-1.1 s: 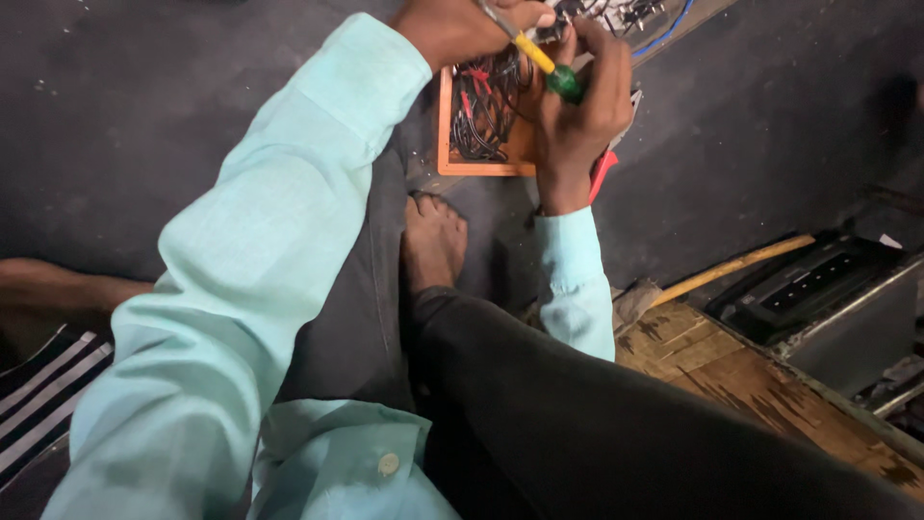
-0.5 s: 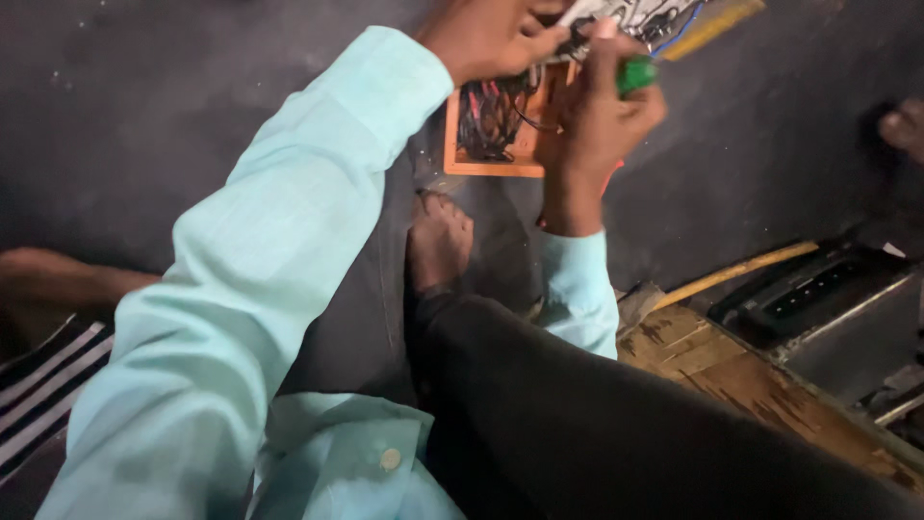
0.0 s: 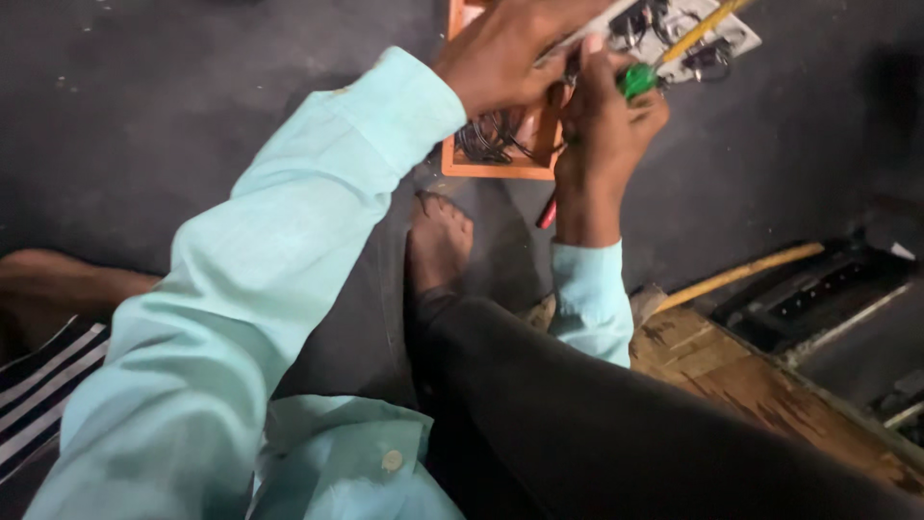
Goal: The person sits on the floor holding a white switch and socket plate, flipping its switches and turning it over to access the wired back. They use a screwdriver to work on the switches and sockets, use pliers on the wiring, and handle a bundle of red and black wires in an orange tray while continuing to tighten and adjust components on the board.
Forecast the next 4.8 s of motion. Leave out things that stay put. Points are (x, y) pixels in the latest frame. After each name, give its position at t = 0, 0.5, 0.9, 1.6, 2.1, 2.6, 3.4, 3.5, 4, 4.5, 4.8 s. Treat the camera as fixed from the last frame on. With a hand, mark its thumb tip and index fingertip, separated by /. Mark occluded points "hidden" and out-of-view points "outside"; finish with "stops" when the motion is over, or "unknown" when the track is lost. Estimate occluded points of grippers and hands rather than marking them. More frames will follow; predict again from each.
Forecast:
white switch and socket plate: (664, 32) (643, 47) (649, 44) (628, 48) (612, 64) (610, 77) (603, 82) (601, 84) (597, 88) stops
green and yellow screwdriver: (687, 40) (716, 50) (544, 68) (641, 41) (645, 30) (645, 42) (641, 42) (656, 39) (687, 42) (700, 34) (699, 33)
left hand: (567, 57)/outside (574, 52)/(590, 10) (554, 72)/(577, 34) (566, 63)/(590, 16) (584, 81)/(596, 24) (578, 90)/(594, 32) (579, 97)/(588, 44) (576, 101)/(595, 46) (579, 94)/(596, 47) (588, 58)/(585, 40) (587, 55)/(568, 40)
right hand: (608, 44)/(602, 70) (636, 62)/(629, 69) (623, 81)/(603, 48) (613, 54)/(619, 36) (640, 60)/(643, 28) (637, 64)/(642, 48) (625, 55)/(628, 44) (627, 40)/(641, 39) (615, 45)/(637, 47) (621, 34)/(637, 35) (617, 32)/(636, 37)

